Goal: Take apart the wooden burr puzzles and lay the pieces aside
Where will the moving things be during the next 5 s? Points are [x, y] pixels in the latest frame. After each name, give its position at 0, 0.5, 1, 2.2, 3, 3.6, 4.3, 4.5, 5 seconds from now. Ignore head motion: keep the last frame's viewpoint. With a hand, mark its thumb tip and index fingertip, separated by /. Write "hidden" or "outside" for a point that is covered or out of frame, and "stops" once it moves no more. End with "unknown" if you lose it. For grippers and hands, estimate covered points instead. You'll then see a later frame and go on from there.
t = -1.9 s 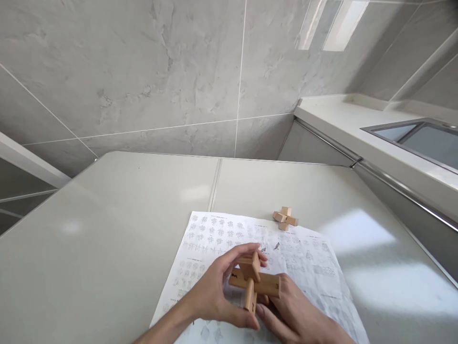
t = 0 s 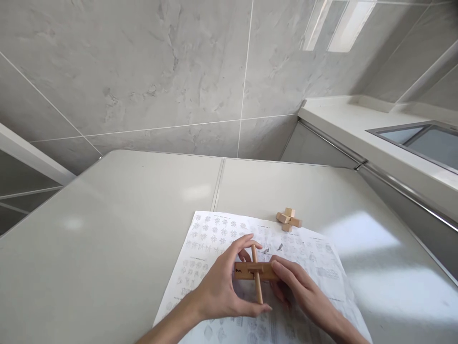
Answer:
flat notched wooden slat: hidden hidden hidden [208, 218] [200, 229] stops
flat notched wooden slat: hidden hidden hidden [264, 250] [260, 263] [262, 272] [264, 269] [263, 266] [260, 262]
flat wooden slat with closed slot: hidden hidden hidden [270, 255] [268, 269] [272, 283] [282, 282] [285, 278] [282, 271]
left hand: [273, 321]/[255, 236] [273, 330]/[254, 236] [270, 301]/[267, 268] [205, 216]/[206, 224] [244, 248]/[247, 257] [253, 257]/[253, 265] [253, 253]/[252, 261] [251, 251]/[251, 260] [248, 247]/[249, 258]
right hand: [271, 260]/[280, 290] [267, 263]/[268, 289] [268, 258]/[270, 284] [280, 249]/[281, 275] [280, 262]/[288, 283] [289, 292]/[261, 265] [288, 275]/[269, 269] [283, 268]/[274, 270] [283, 265]/[270, 257]

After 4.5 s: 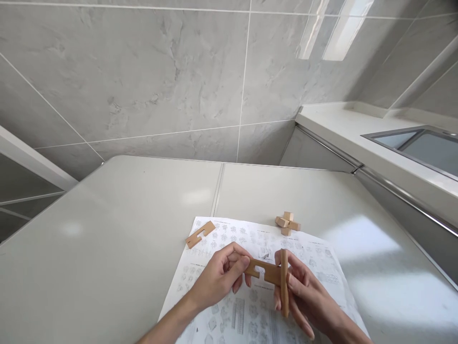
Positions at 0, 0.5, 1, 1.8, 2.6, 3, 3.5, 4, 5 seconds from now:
flat notched wooden slat: [263, 270] [260, 267] [255, 256] [251, 255] [248, 258] hidden hidden hidden hidden
flat wooden slat with closed slot: [284, 283] [282, 275] [289, 265] [272, 276] [259, 266] [245, 254] [235, 241] [226, 237] [213, 229]
left hand: [251, 256]/[251, 265] [248, 252]/[249, 263] [241, 245]/[241, 257] [243, 254]/[241, 259] [253, 269]/[253, 257] [246, 264]/[253, 242] [227, 252]/[239, 237] [218, 248]/[227, 233] [216, 232]/[208, 216]
right hand: [282, 272]/[274, 274] [282, 270]/[269, 262] [284, 259]/[276, 250] [269, 259]/[270, 246] [267, 270]/[258, 257] [266, 280]/[249, 262] stops

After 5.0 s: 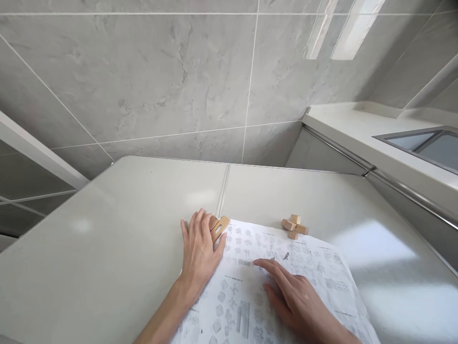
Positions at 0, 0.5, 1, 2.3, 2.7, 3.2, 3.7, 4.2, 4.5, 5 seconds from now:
chunky wooden burr puzzle: [294, 226] [294, 226] [292, 227] [258, 271] [259, 276] [256, 274] [259, 291] [262, 292] [263, 288] [269, 320]
left hand: [221, 233]/[214, 216] [247, 268]/[259, 266] [248, 275]/[258, 276] [274, 304]/[267, 265] [274, 313]/[271, 265] [275, 306]/[266, 249] [265, 326]/[269, 248] outside/[276, 281] [280, 338]/[275, 278] outside/[290, 313]
right hand: [272, 283]/[256, 265] [280, 264]/[275, 252] [298, 242]/[301, 229] [278, 271]/[272, 282] [274, 281]/[261, 281] [266, 283]/[260, 276] [271, 281]/[262, 283] [268, 309]/[269, 322] [261, 306]/[272, 318] [267, 340]/outside

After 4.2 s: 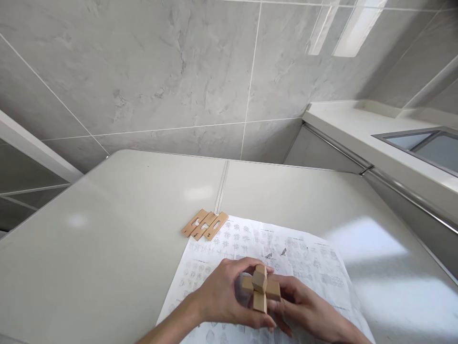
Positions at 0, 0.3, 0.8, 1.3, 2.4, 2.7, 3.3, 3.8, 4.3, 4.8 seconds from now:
chunky wooden burr puzzle: [260, 288] [261, 284] [267, 315] [267, 306] [268, 287] [264, 265] [264, 259] [270, 251] [270, 249] [265, 255]
notched wooden block: hidden hidden hidden hidden hidden hidden [236, 243] [245, 261] [238, 261] [237, 255]
left hand: [276, 338]/[273, 276] [277, 332]/[272, 273] outside/[288, 308] outside/[283, 268] outside/[282, 264] [280, 323]/[259, 242] [248, 253]/[232, 223] [248, 265]/[256, 246] [240, 263]/[259, 248] [263, 272]/[263, 262]
right hand: [266, 304]/[267, 316] [259, 301]/[269, 313] [265, 334]/[278, 340] [279, 301]/[271, 323] [272, 281]/[270, 304] [271, 268]/[265, 278] [273, 265]/[273, 285] [280, 258]/[279, 280] [281, 256]/[277, 275] [276, 261]/[272, 278]

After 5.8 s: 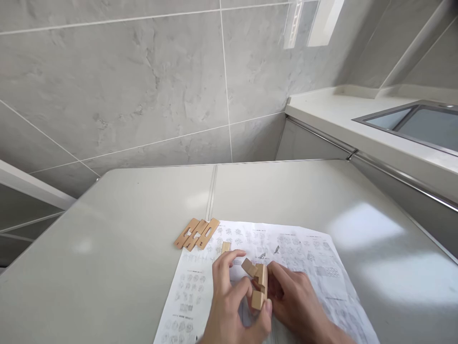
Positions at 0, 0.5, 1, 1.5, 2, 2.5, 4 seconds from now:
notched wooden block: [226, 248] [226, 248] [226, 248] [226, 248] [218, 264] [226, 267] [177, 267]
notched wooden block: hidden hidden [255, 308] [222, 259] [227, 258] [235, 264] [182, 275]
wooden block with narrow waist: hidden hidden [246, 275] [256, 268] [254, 263] [251, 263] [187, 283]
left hand: [262, 298]/[254, 309] [260, 304]/[255, 316] [242, 311]/[236, 330] [208, 270]/[202, 284] [228, 281]/[225, 247] [243, 289]/[242, 252] [167, 245]/[162, 243]
right hand: [266, 284]/[276, 295] [264, 277]/[260, 285] [262, 279]/[261, 285] [258, 275]/[271, 290] [254, 274]/[268, 286] [252, 277]/[261, 276] [260, 273]/[257, 275]

